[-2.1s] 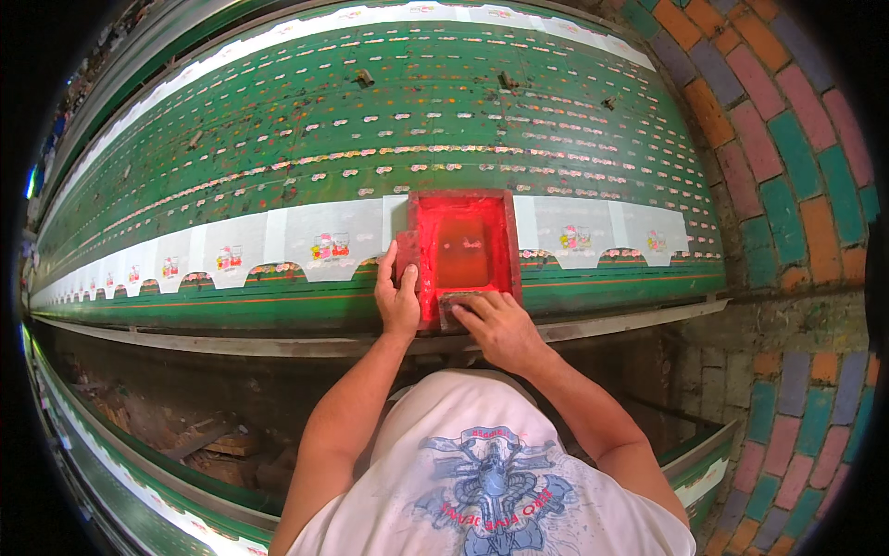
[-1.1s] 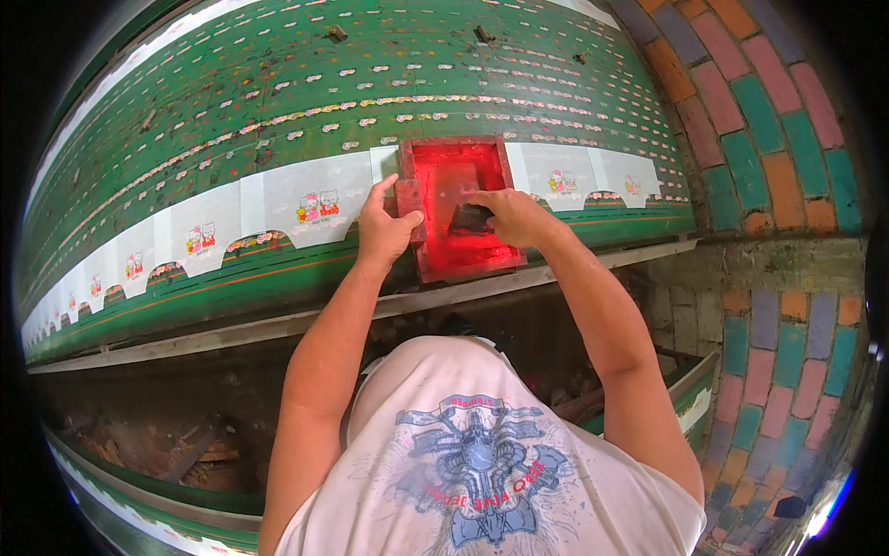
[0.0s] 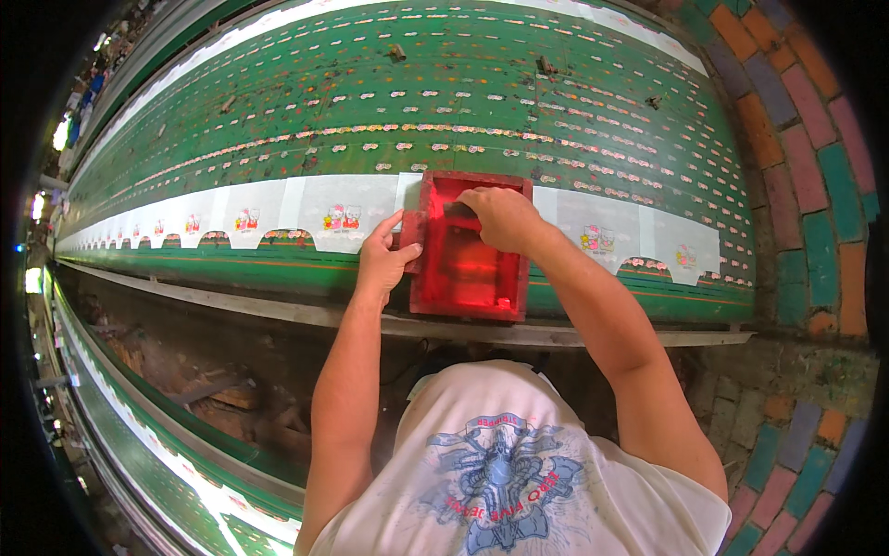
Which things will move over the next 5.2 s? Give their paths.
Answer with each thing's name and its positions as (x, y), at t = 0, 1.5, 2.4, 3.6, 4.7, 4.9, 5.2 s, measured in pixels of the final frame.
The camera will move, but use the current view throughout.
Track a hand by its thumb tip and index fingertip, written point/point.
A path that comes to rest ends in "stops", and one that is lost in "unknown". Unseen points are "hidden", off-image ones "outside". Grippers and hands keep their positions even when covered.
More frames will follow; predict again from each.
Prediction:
red wooden screen printing frame: (472, 245) (475, 241) (594, 255) (589, 257) (606, 251) (645, 257) (678, 266)
small dark squeegee: (468, 213) (473, 295) (588, 303) (592, 237) (599, 310) (637, 312) (671, 314)
left hand: (419, 249)/(403, 212) (430, 257)/(406, 215) (547, 270)/(523, 225) (553, 264)/(531, 230) (563, 272)/(545, 224) (606, 276)/(596, 230) (644, 281)/(630, 241)
right hand: (484, 225)/(465, 205) (497, 307)/(507, 277) (626, 315)/(634, 293) (610, 254)/(594, 230) (630, 317)/(638, 294) (657, 325)/(665, 302) (692, 329)/(700, 307)

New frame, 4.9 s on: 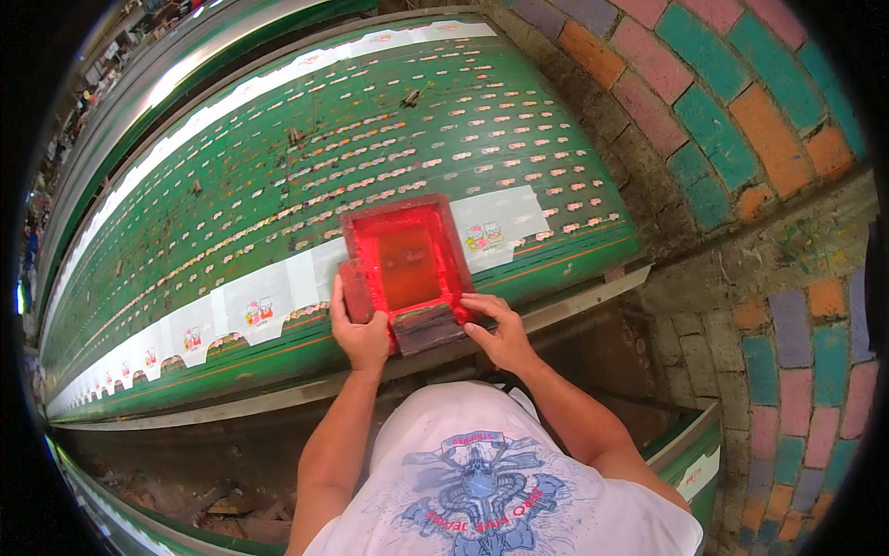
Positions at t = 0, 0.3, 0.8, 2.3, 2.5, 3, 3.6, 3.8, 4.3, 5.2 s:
red wooden screen printing frame: (408, 270) (472, 254) (485, 252) (491, 261) (488, 257) (440, 242) (480, 418) (538, 421) (617, 416) (623, 289)
small dark squeegee: (426, 328) (490, 308) (500, 305) (496, 271) (503, 293) (477, 293) (544, 408) (593, 397) (651, 381) (651, 271)
left hand: (377, 308)/(338, 273) (439, 289)/(401, 259) (450, 292)/(410, 258) (462, 292)/(424, 264) (459, 282)/(420, 258) (422, 296)/(367, 286) (532, 454)/(501, 503) (585, 443)/(562, 493) (650, 425)/(639, 473) (657, 311)/(651, 360)
right hand: (466, 330)/(463, 302) (530, 311)/(526, 283) (538, 310)/(534, 288) (520, 277)/(492, 267) (528, 301)/(501, 290) (577, 219)/(572, 194) (584, 236)/(567, 217) (575, 233)/(559, 216) (561, 233)/(545, 216) (574, 227)/(566, 224)

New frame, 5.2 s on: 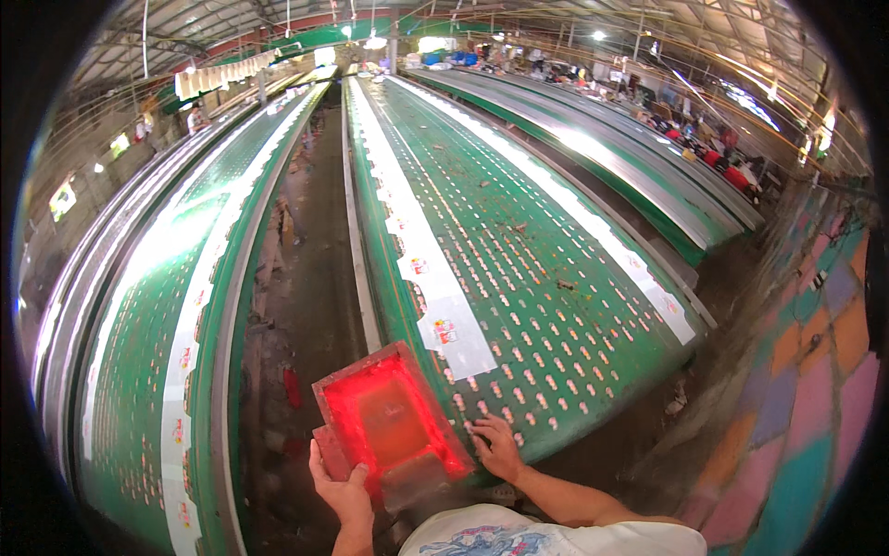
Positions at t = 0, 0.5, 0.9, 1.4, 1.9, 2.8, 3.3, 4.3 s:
red wooden screen printing frame: (392, 424) (461, 419) (463, 409) (441, 414) (499, 384) (617, 350) (659, 327) (688, 304)
small dark squeegee: (414, 480) (493, 466) (498, 454) (479, 457) (533, 421) (637, 391) (675, 360) (707, 329)
left hand: (365, 467)/(317, 437) (443, 469)/(385, 455) (443, 459)/(386, 449) (428, 462)/(373, 454) (491, 426)/(437, 423) (608, 382)/(574, 365) (654, 355)/(629, 337) (691, 323)/(671, 313)
right hand: (478, 436)/(478, 424) (747, 356)/(746, 355) (840, 377)/(814, 401) (776, 421)/(732, 410) (657, 331)/(670, 329) (668, 344)/(655, 344) (683, 326)/(673, 324) (704, 300)/(696, 298)

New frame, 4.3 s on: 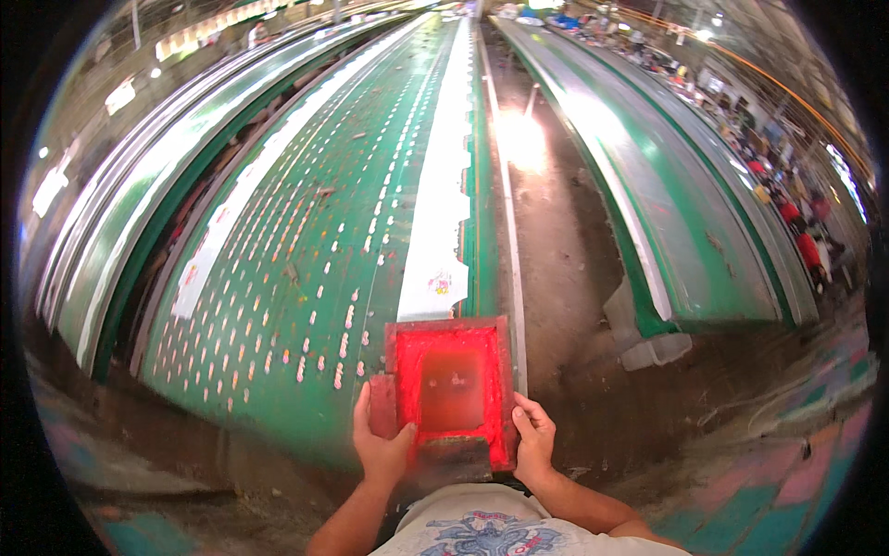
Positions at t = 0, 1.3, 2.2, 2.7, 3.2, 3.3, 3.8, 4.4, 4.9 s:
red wooden screen printing frame: (450, 393) (394, 475) (444, 384) (445, 383) (439, 384) (438, 386) (440, 384) (443, 380) (434, 382)
small dark squeegee: (453, 459) (446, 504) (500, 379) (500, 378) (500, 378) (496, 378) (432, 372) (489, 385) (505, 384)
left hand: (415, 425)/(368, 384) (398, 521)/(346, 529) (463, 415)/(424, 444) (464, 411)/(424, 440) (460, 413)/(419, 442) (460, 416)/(419, 444) (449, 429)/(420, 445) (451, 425)/(423, 440) (452, 420)/(414, 441)
right hand: (516, 407)/(512, 394) (463, 451)/(429, 431) (489, 346)/(461, 335) (485, 342)/(460, 332) (513, 367)/(493, 377) (505, 367)/(488, 381) (431, 359)/(414, 374) (495, 367)/(478, 387) (513, 380)/(488, 379)

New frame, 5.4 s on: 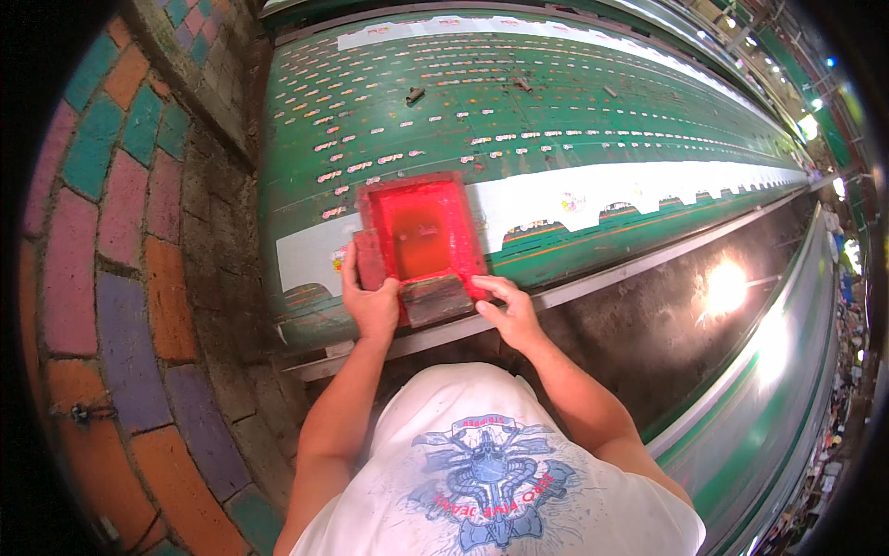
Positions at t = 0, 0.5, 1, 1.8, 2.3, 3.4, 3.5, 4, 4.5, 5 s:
red wooden screen printing frame: (422, 246) (462, 246) (465, 246) (471, 247) (473, 252) (488, 235) (488, 235) (488, 235) (488, 235) (461, 243)
small dark squeegee: (436, 299) (492, 284) (494, 281) (490, 268) (476, 224) (523, 287) (523, 287) (498, 289) (479, 291) (463, 293)
left hand: (389, 278)/(352, 244) (431, 274)/(393, 241) (439, 274)/(401, 240) (431, 261)/(405, 242) (430, 267)/(404, 246) (487, 226)/(427, 180) (507, 218)/(452, 172) (523, 224)/(517, 206) (438, 264)/(424, 244) (421, 270)/(389, 244)
right hand: (477, 307)/(474, 282) (537, 292)/(530, 273) (506, 304)/(486, 286) (506, 271)/(485, 263) (488, 239)/(464, 227) (618, 251)/(658, 206) (636, 241)/(677, 205) (661, 236)/(667, 224) (619, 249)/(619, 235) (568, 261)/(562, 239)

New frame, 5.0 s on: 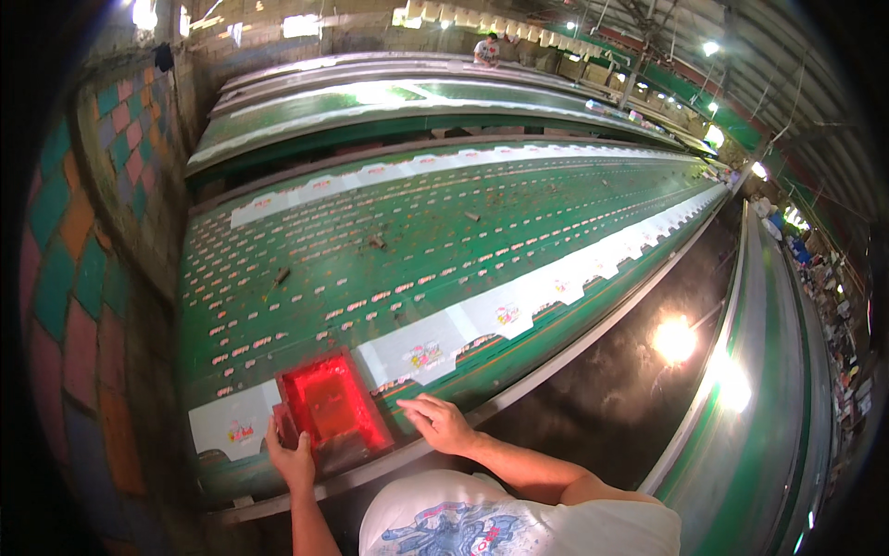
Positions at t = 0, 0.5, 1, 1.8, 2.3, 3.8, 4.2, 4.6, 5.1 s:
red wooden screen printing frame: (332, 410) (334, 411) (406, 374) (426, 369) (430, 369) (432, 360) (434, 356) (432, 356) (450, 354)
small dark squeegee: (342, 453) (345, 453) (426, 412) (446, 404) (442, 401) (455, 411) (458, 408) (456, 407) (471, 394)
left hand: (301, 437)/(271, 416) (305, 438)/(274, 412) (383, 402)/(346, 379) (405, 403)/(365, 378) (409, 400)/(372, 378) (418, 400)/(378, 378) (419, 398)/(379, 376) (417, 398)/(378, 376) (431, 385)/(393, 362)
right hand: (413, 417)/(401, 399) (393, 451)/(385, 423) (464, 406)/(458, 384) (473, 416)/(459, 402) (463, 396)/(445, 392) (455, 408)/(451, 365) (454, 398)/(451, 357) (459, 391)/(457, 357) (520, 367)/(520, 349)

